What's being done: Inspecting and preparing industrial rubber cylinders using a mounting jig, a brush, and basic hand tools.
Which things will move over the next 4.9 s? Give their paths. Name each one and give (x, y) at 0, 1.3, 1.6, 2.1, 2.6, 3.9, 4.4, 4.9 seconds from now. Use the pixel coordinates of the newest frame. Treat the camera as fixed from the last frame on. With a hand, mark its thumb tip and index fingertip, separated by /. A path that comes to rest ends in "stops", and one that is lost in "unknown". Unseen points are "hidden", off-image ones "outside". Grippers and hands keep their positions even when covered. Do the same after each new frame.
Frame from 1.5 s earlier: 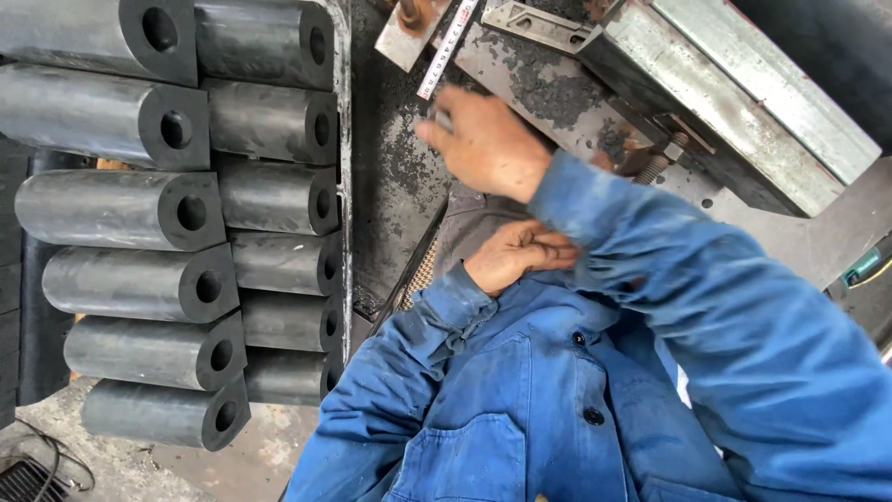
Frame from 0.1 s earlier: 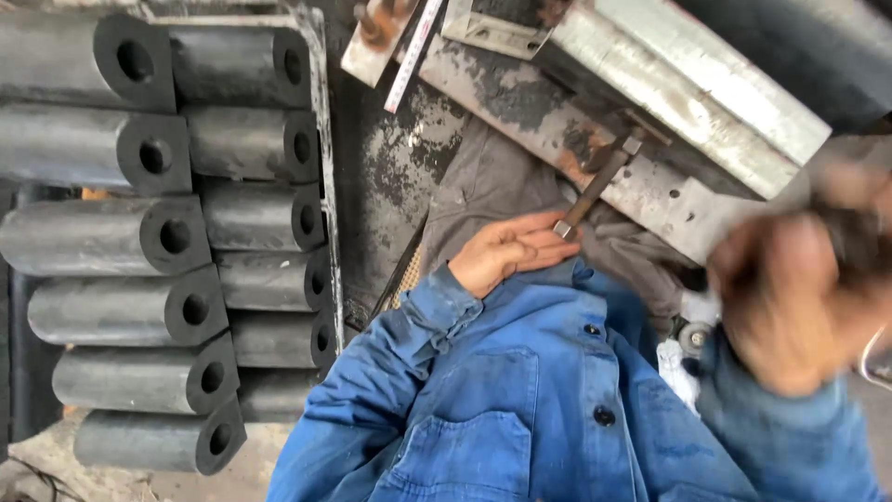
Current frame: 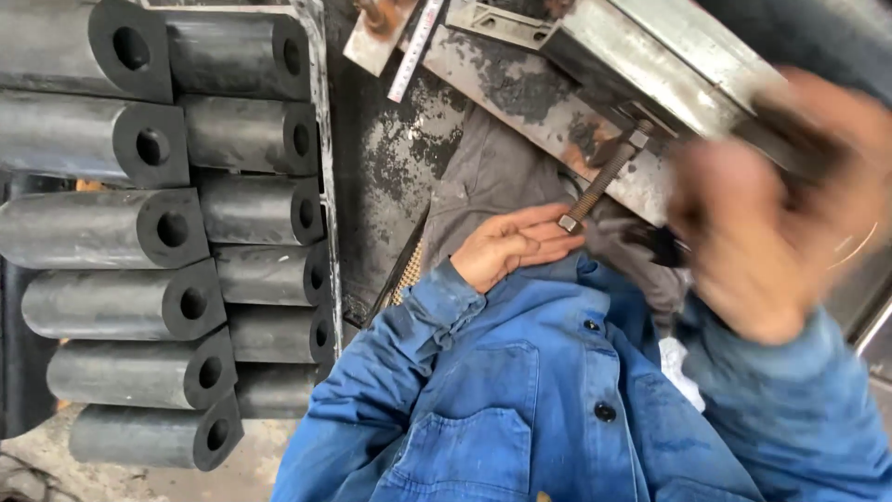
steel open-end wrench: (780, 160) (453, 120) (662, 297) (774, 347) outside hidden hidden (759, 230)
long steel clamping bolt: (602, 181) (606, 164) (594, 198) (566, 206) (582, 189) stops
left hand: (532, 248)/(565, 209) (520, 247)/(544, 227) (516, 236)/(543, 220) (542, 210)/(574, 229) (564, 220)/(581, 240) (568, 214)/(582, 231) (561, 216)/(576, 233) (556, 219)/(572, 238)
right hand: (718, 151)/(772, 113) (435, 152)/(433, 108) (645, 307)/(644, 302) (855, 389)/(802, 376) outside unknown

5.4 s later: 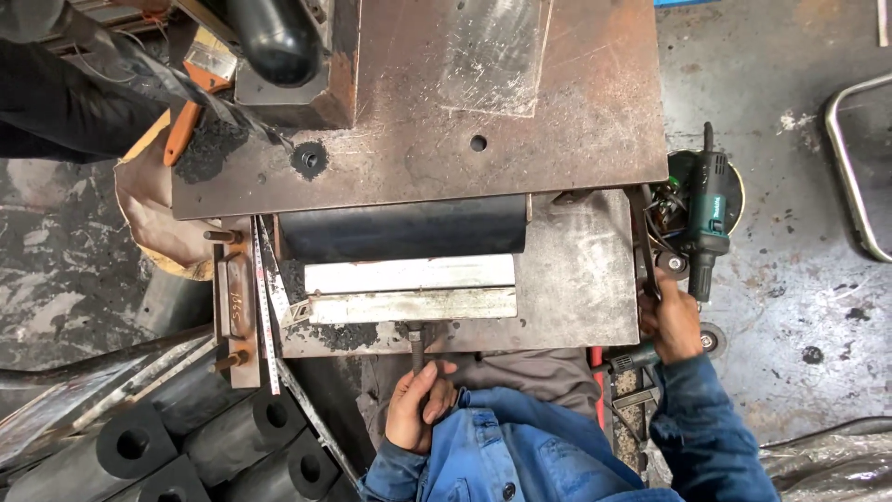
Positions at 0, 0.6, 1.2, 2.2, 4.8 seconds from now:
steel open-end wrench: (644, 254) (662, 268) (642, 291) hidden hidden
long steel clamping bolt: (417, 351) (411, 355) (404, 364) (374, 402) (374, 402)
left hand: (428, 367)/(452, 370) (426, 371)/(451, 379) (423, 376)/(450, 382) (363, 262)/(320, 235) (400, 267)/(361, 233)
right hand: (660, 275)/(642, 289) (663, 316)/(657, 329) (668, 336)/(650, 330) (434, 134)/(419, 89) (753, 135)/(758, 84)

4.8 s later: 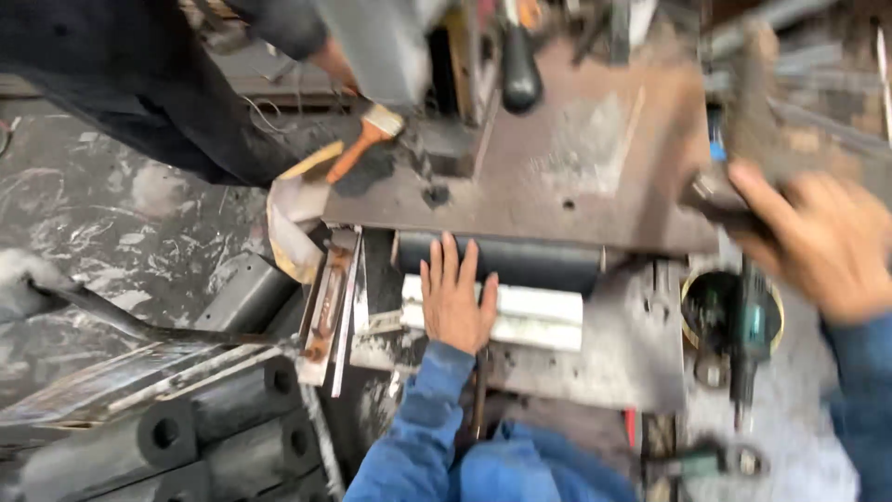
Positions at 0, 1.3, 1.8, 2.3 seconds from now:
wooden-handled hammer: (742, 153) (671, 117) hidden hidden
left hand: (496, 285)/(472, 249) (447, 243)/(402, 231) (447, 245)/(402, 230) (447, 245)/(397, 225)
right hand: (807, 252)/(812, 208) (503, 73)/(500, 26) unknown

